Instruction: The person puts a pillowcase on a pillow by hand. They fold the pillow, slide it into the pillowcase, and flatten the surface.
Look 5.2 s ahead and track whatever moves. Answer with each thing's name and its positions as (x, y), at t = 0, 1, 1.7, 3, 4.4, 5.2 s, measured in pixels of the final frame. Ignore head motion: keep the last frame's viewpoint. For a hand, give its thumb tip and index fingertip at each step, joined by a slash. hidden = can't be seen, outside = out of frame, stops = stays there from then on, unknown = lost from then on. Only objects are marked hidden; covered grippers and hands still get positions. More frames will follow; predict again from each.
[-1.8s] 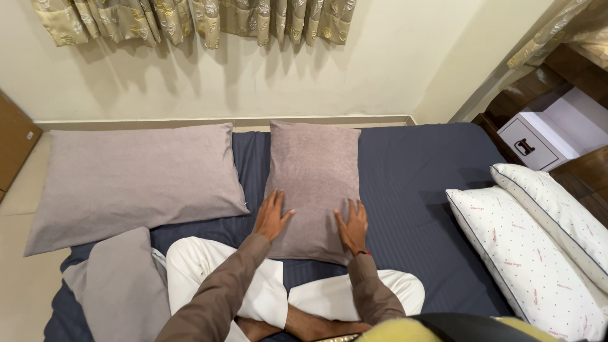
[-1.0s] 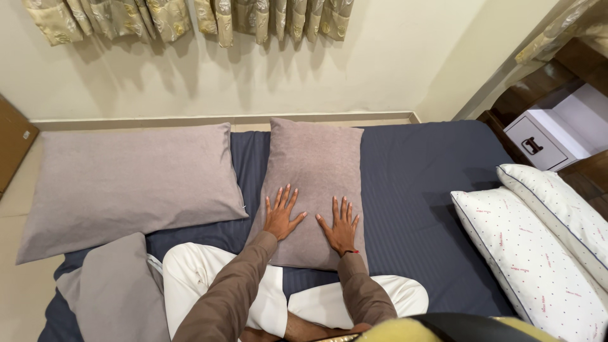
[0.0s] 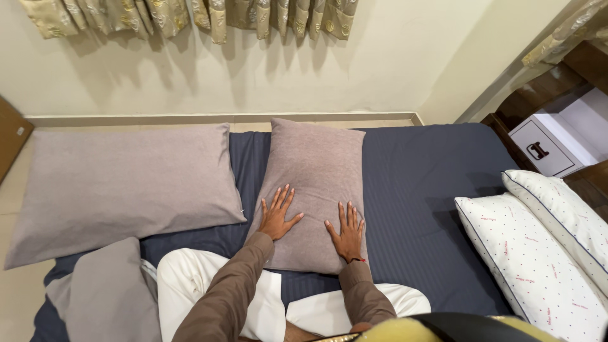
left hand: (304, 216)/(294, 190) (279, 229)/(269, 207) (310, 194)/(300, 169) (323, 157)/(310, 133) (305, 210)/(292, 182) (312, 222)/(297, 194)
right hand: (326, 223)/(340, 203) (335, 236)/(351, 219) (327, 195)/(344, 177) (313, 165)/(331, 142) (325, 209)/(348, 193) (388, 250)/(402, 228)

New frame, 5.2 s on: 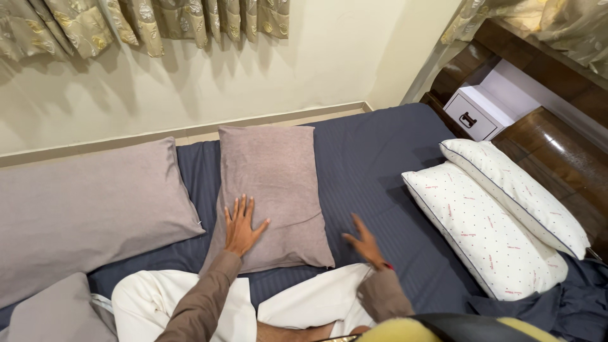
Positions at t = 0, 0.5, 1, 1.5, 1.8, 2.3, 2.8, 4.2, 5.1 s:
navy pillowcase with white logo: (513, 310) (513, 310) (539, 341) (329, 235) (317, 230) (314, 248) (292, 257) (316, 245) (312, 184)
left hand: (269, 223)/(250, 198) (271, 230)/(254, 203) (275, 228)/(257, 201) (311, 220)/(304, 199) (277, 203)/(278, 199) (245, 209)/(271, 225) (236, 221)/(227, 209) (272, 204)/(277, 191) (250, 124)/(251, 124)
right hand: (344, 235)/(354, 213) (455, 282)/(477, 279) (481, 286)/(492, 287) (309, 209)/(311, 206) (330, 200)/(318, 179) (284, 248)/(275, 228) (262, 306)/(246, 306) (325, 271)/(334, 255) (377, 149)/(367, 140)

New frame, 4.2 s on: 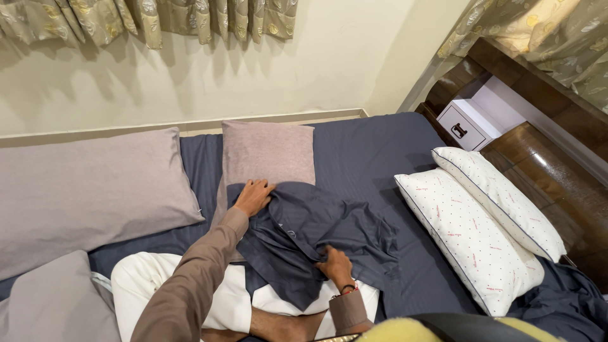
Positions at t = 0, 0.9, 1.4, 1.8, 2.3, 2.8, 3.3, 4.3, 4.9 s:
mauve velvet pillow: (268, 176) (268, 176) (268, 176) (264, 197) (271, 230) (271, 287) (270, 290) (274, 296) (275, 274)
navy pillowcase with white logo: (312, 232) (312, 172) (268, 104) (262, 148) (263, 167) stops
left hand: (268, 198)/(274, 186) (253, 117)/(253, 118) (208, 120)/(203, 101) (235, 208)/(211, 207) (224, 228)/(217, 245) (219, 246)/(211, 259) (238, 237)/(223, 239) (244, 249)/(233, 241) (227, 210)/(228, 203)
right hand: (317, 265)/(326, 250) (372, 148)/(363, 140) (352, 142)/(354, 141) (306, 196)/(318, 199) (319, 221)/(340, 220) (322, 251)/(327, 257) (309, 252)/(305, 243) (316, 240)/(317, 246) (312, 241)/(336, 228)

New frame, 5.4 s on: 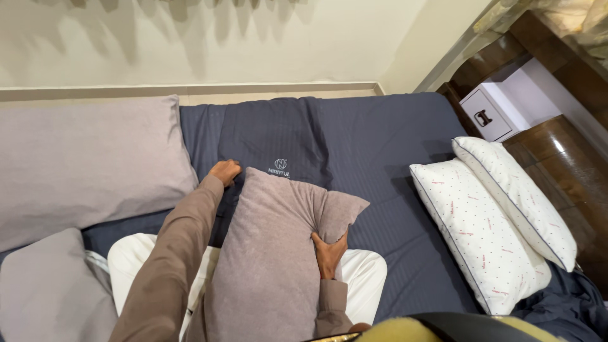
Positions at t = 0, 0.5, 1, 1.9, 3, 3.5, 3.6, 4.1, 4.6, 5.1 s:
mauve velvet pillow: (274, 261) (273, 264) (271, 264) (265, 255) (272, 253) (262, 256) (262, 256) (266, 260) (268, 252) (263, 256)
navy pillowcase with white logo: (274, 145) (271, 153) (272, 158) (267, 146) (310, 137) (305, 139) (302, 139) (290, 145) (299, 142) (282, 147)
left hand: (235, 179)/(239, 171) (230, 187)/(238, 182) (229, 162)/(236, 156) (233, 147)/(236, 149) (287, 147)/(293, 140) (307, 154)/(301, 148) (309, 159)/(301, 153) (311, 176)/(309, 173) (227, 160)/(235, 149) (219, 177)/(219, 167)
right hand: (316, 232)/(342, 222) (318, 233)/(340, 224) (323, 227)/(341, 221) (313, 214)/(336, 212) (295, 220)/(326, 197) (281, 210)/(298, 171) (285, 207)/(306, 170) (291, 196)/(309, 181) (309, 192)/(320, 190) (309, 202)/(321, 199)

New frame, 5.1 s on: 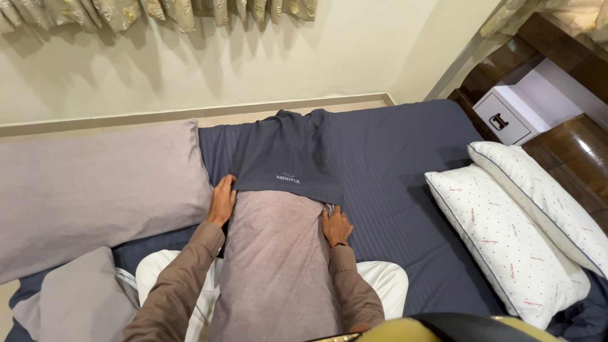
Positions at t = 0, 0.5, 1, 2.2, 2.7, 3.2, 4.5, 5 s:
mauve velvet pillow: (278, 266) (283, 265) (285, 269) (284, 270) (279, 265) (279, 263) (290, 268) (290, 273)
left hand: (234, 190)/(234, 181) (233, 196)/(234, 183) (234, 216)/(233, 200) (265, 198)/(260, 186) (271, 208)/(267, 196) (270, 207)/(265, 196) (246, 217)/(243, 212) (243, 221)/(240, 217)
right hand: (322, 211)/(333, 208) (233, 234)/(241, 202) (244, 230)/(249, 209) (273, 209)/(267, 203) (331, 202)/(335, 190) (335, 207)/(331, 188) (348, 207)/(350, 199) (348, 220)/(350, 213)

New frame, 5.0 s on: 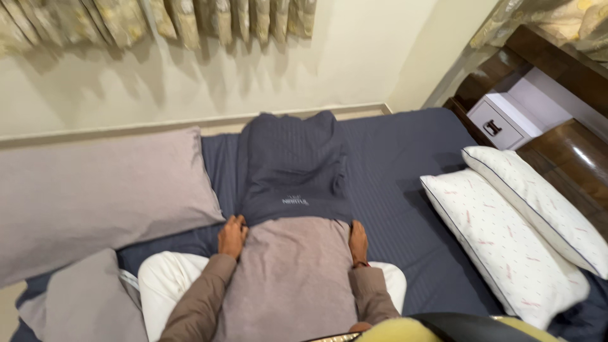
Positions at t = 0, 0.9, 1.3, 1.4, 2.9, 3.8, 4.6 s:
left hand: (246, 226)/(243, 222) (247, 222)/(243, 220) (268, 212)/(263, 203) (282, 211)/(278, 201) (237, 227)/(241, 213) (253, 212)/(250, 207) (258, 222)/(250, 207)
right hand: (349, 223)/(351, 215) (347, 221)/(349, 217) (349, 218)/(351, 207) (341, 214)/(344, 206) (285, 220)/(286, 216) (257, 220)/(280, 194) (266, 226)/(270, 207)

